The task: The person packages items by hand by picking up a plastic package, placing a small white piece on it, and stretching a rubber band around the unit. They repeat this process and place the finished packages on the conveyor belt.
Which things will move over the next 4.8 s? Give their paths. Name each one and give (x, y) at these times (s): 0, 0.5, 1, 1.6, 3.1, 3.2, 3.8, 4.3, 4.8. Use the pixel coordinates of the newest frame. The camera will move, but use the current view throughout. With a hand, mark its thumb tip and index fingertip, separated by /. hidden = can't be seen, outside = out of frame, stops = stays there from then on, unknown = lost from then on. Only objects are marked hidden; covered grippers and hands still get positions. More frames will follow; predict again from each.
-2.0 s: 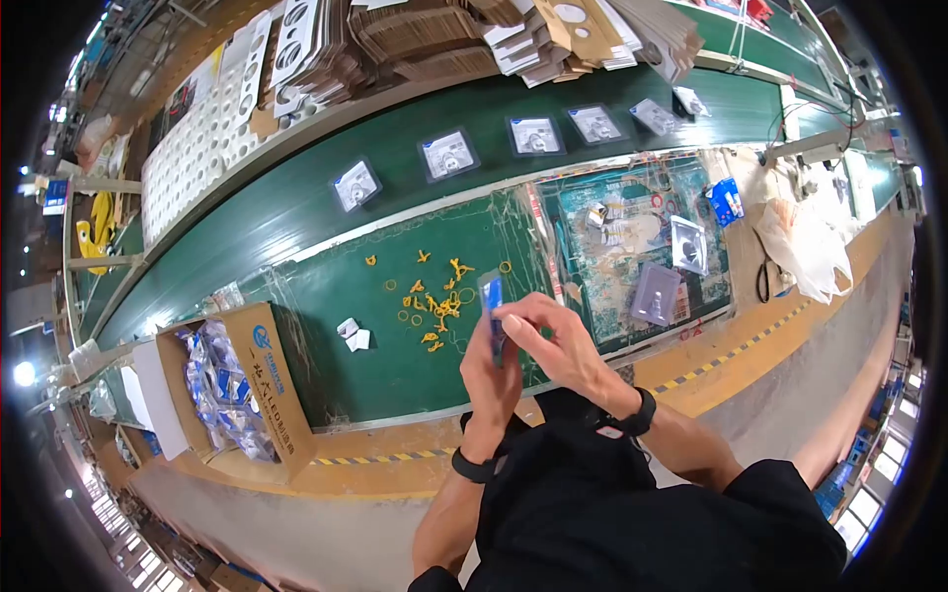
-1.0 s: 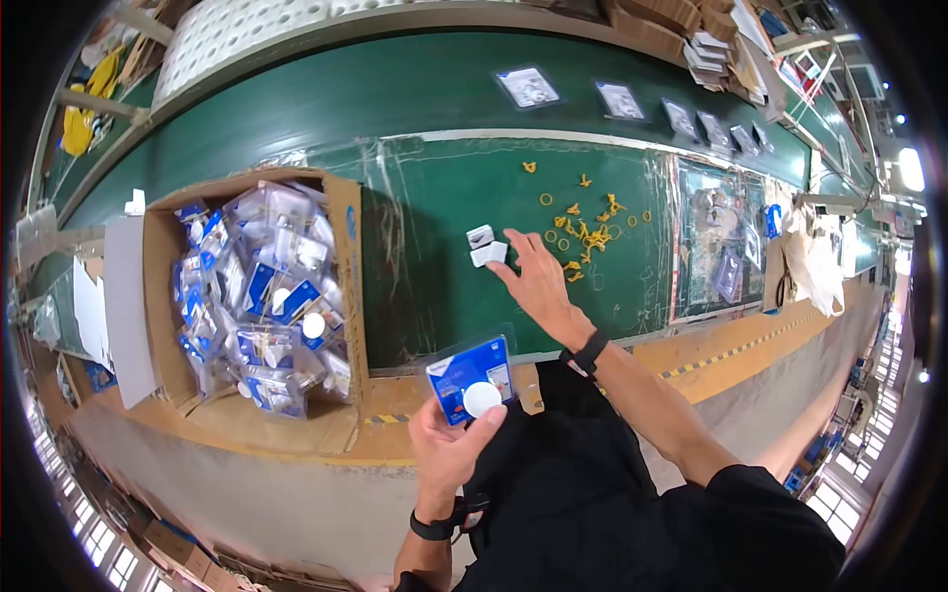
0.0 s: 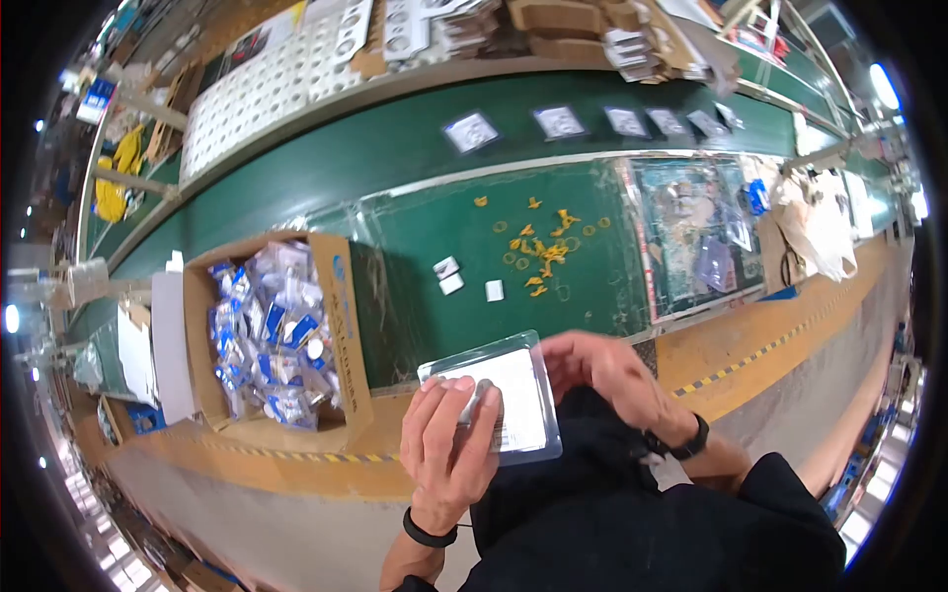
blue-carded blister package: (496, 403) (635, 333) (688, 342) (695, 303) hidden hidden hidden hidden (711, 308)
clear plastic blister cover: (714, 263) (714, 263) (714, 263) (714, 263) (714, 263) (713, 259) (714, 258) (716, 255) (745, 239)
left hand: (477, 424)/(493, 395) (622, 369)/(638, 336) (689, 334)/(687, 340) (696, 296)/(693, 300) (708, 314)/(703, 315) (707, 317)/(704, 315) (703, 320)/(703, 318) (708, 323)/(707, 319) (709, 306)/(709, 306)
right hand: (573, 367)/(535, 354) (646, 337)/(639, 331) (703, 332)/(690, 319) (729, 278)/(734, 262) (719, 284)/(716, 272) (720, 283)/(718, 271) (719, 281)/(719, 273) (721, 280)/(722, 275) (767, 274)/(768, 259)

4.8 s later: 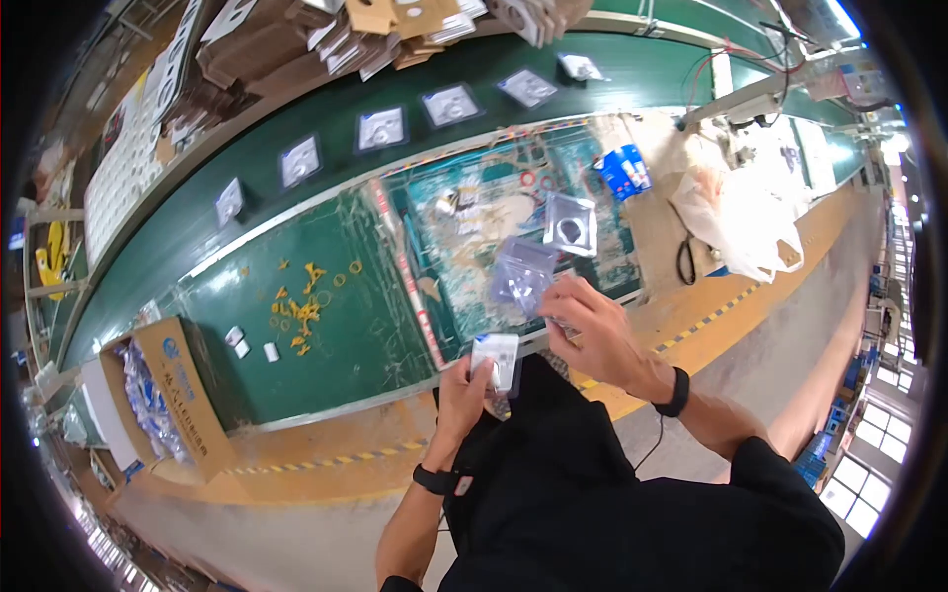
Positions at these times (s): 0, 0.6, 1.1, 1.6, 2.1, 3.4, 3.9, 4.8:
blue-carded blister package: (495, 363) (316, 411) (265, 481) (270, 466) (276, 466) (181, 454) (182, 476) (178, 456)
small white square packet: (271, 352) (271, 352) (271, 352) (271, 352) (271, 352) (190, 422) (182, 455) (181, 410)
clear plastic blister cover: (523, 275) (327, 396) (280, 470) (282, 454) (283, 459) (189, 448) (191, 467) (193, 446)
left hand: (487, 362)/(497, 357) (287, 400)/(324, 393) (258, 473)/(277, 458) (308, 481)/(252, 439) (284, 481)/(293, 454) (186, 467)/(190, 455) (192, 491)/(192, 474) (177, 470)/(190, 458)
right hand: (552, 336)/(546, 316) (348, 461)/(331, 452) (271, 480)/(277, 455) (268, 466)/(269, 446) (270, 461)/(285, 454) (177, 438)/(168, 413) (175, 480)/(165, 463) (161, 432)/(165, 412)

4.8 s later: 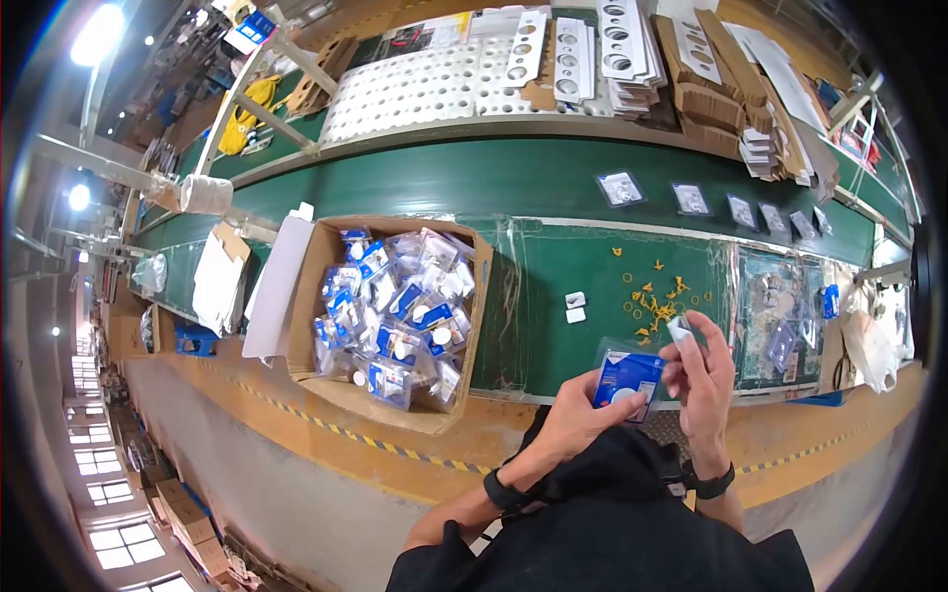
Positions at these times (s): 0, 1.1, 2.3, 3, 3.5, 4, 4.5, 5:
blue-carded blister package: (628, 379) (629, 397) (617, 376) (685, 396) (703, 404) (720, 412) (687, 442) (680, 452)
small white square packet: (678, 330) (643, 402) (632, 371) hidden hidden hidden hidden hidden
yellow rubber band: hidden hidden (685, 300) hidden hidden hidden (712, 424) (720, 417)
left hand: (638, 391)/(632, 386) (633, 411)/(625, 397) (630, 400)/(617, 382) (681, 430)/(690, 390) unknown
right hand: (690, 338)/(683, 323) (657, 405)/(657, 369) (691, 298)/(689, 298) (718, 387)/(714, 382) unknown

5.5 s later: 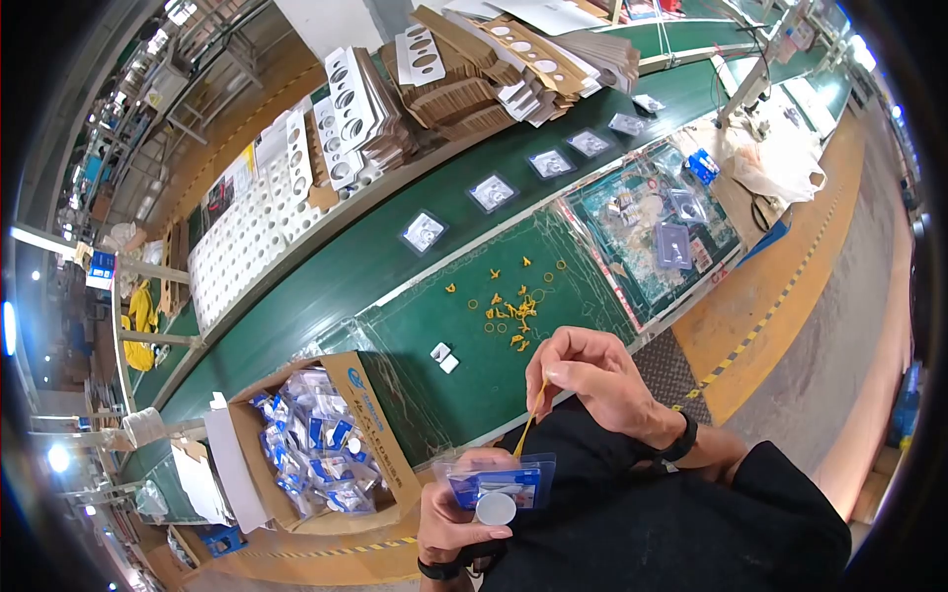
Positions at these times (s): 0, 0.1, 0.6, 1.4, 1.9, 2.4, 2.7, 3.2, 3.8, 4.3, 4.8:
blue-carded blister package: (495, 485) (494, 487) (494, 489) (453, 491) (492, 437) (491, 448) (421, 454) (393, 461) (303, 412) stops
blue-carded blister package: (422, 231) (422, 231) (422, 231) (422, 231) (422, 231) (422, 231) (422, 231) (422, 231) (422, 231) (410, 235) (461, 360)
small white square packet: hidden hidden hidden hidden hidden hidden (412, 464) (383, 467) hidden hidden hidden
yellow rubber band: (529, 422) (519, 438) (501, 450) (500, 405) (492, 408) (487, 410) (417, 442) (374, 459) hidden hidden hidden
left hand: (510, 537)/(503, 467) (510, 537)/(502, 465) (515, 536)/(500, 463) (453, 542)/(454, 461) (485, 478)/(482, 426) (495, 478)/(477, 448) (414, 480)/(403, 446) (361, 465)/(374, 467) (292, 465)/(293, 460) (341, 471)/(344, 459) (468, 376)/(468, 360)
right hand: (552, 368)/(545, 383) (547, 375)/(539, 393) (518, 448)/(497, 439) (556, 329)/(546, 358) (505, 457)/(507, 447) (460, 388)/(471, 391) (443, 431)/(445, 420) (380, 448)/(392, 451) (412, 293)/(417, 278) (415, 248)/(413, 241) (483, 367)/(468, 358)

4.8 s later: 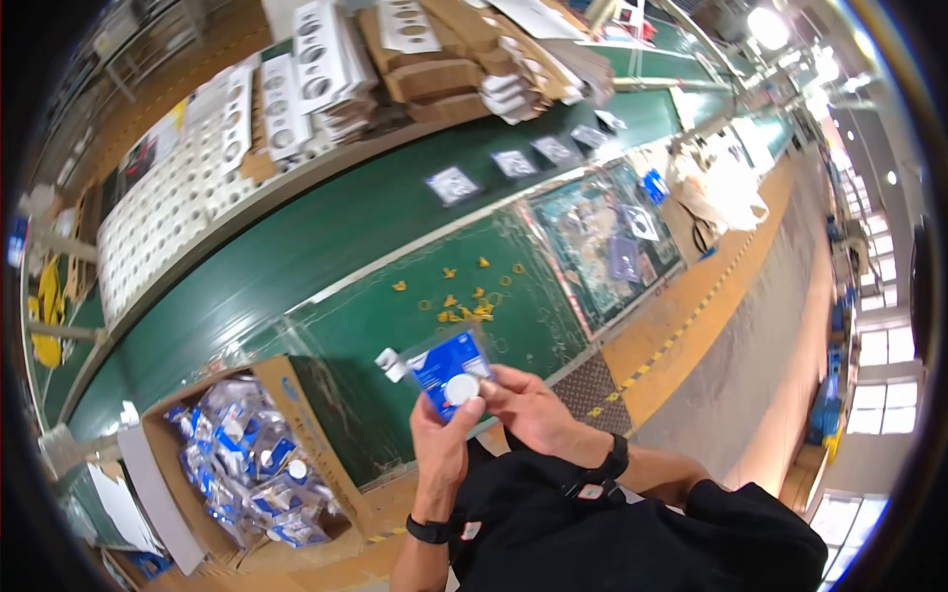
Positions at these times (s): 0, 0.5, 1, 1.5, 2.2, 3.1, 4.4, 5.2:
blue-carded blister package: (450, 374) (459, 449) (410, 502) (408, 485) (395, 478) (470, 470) (488, 447) (448, 444)
small white square packet: (396, 371) (396, 371) (394, 367) (424, 398) (445, 420) (476, 468) (489, 452) (452, 450)
left hand: (470, 396)/(461, 375) (480, 452)/(467, 449) (438, 516)/(420, 503) (432, 505)/(419, 494) (428, 499)/(414, 487) (485, 503)/(476, 476) (508, 459)/(490, 452) (467, 457)/(456, 450)
right hand: (486, 384)/(461, 373) (481, 390)/(478, 385) (395, 383)/(392, 373) (438, 400)/(416, 406) (448, 449)/(441, 418) (501, 473)/(475, 469) (505, 309)/(505, 303) (529, 332)/(525, 327)

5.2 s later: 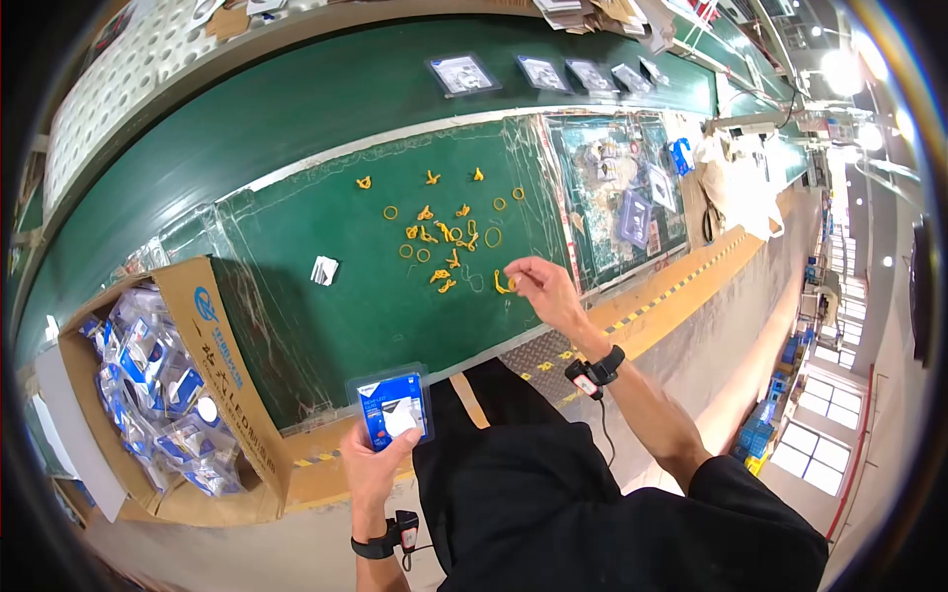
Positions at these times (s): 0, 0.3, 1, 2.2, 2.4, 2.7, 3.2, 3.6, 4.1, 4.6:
blue-carded blister package: (393, 408) (413, 406) (598, 451) (633, 483) (617, 483) (655, 510) (578, 512) (597, 490) (495, 494) (153, 431)
small white square packet: (397, 414) (418, 410) (603, 453) (637, 483) (622, 480) (608, 495) (582, 520) (600, 491) (498, 495) hidden
yellow rubber band: (511, 281) (518, 279) hidden (676, 457) (650, 461) (668, 461) (647, 434) (611, 489) (486, 490) hidden
left hand: (416, 432)/(402, 417) (437, 425)/(421, 414) (625, 483)/(595, 448) (649, 503)/(630, 478) (637, 506)/(613, 472) (650, 541)/(643, 502) (599, 533)/(575, 506) (609, 509)/(591, 483) (460, 512)/(466, 493) (176, 462)/(176, 446)
right hand: (519, 276)/(514, 268) (514, 292)/(516, 283) (653, 423)/(645, 424) (716, 473)/(701, 472) (695, 479)/(681, 477) (681, 409)/(652, 405) (675, 360)/(675, 371) (660, 481)/(654, 470) (506, 479)/(505, 473) (401, 321)/(408, 325)

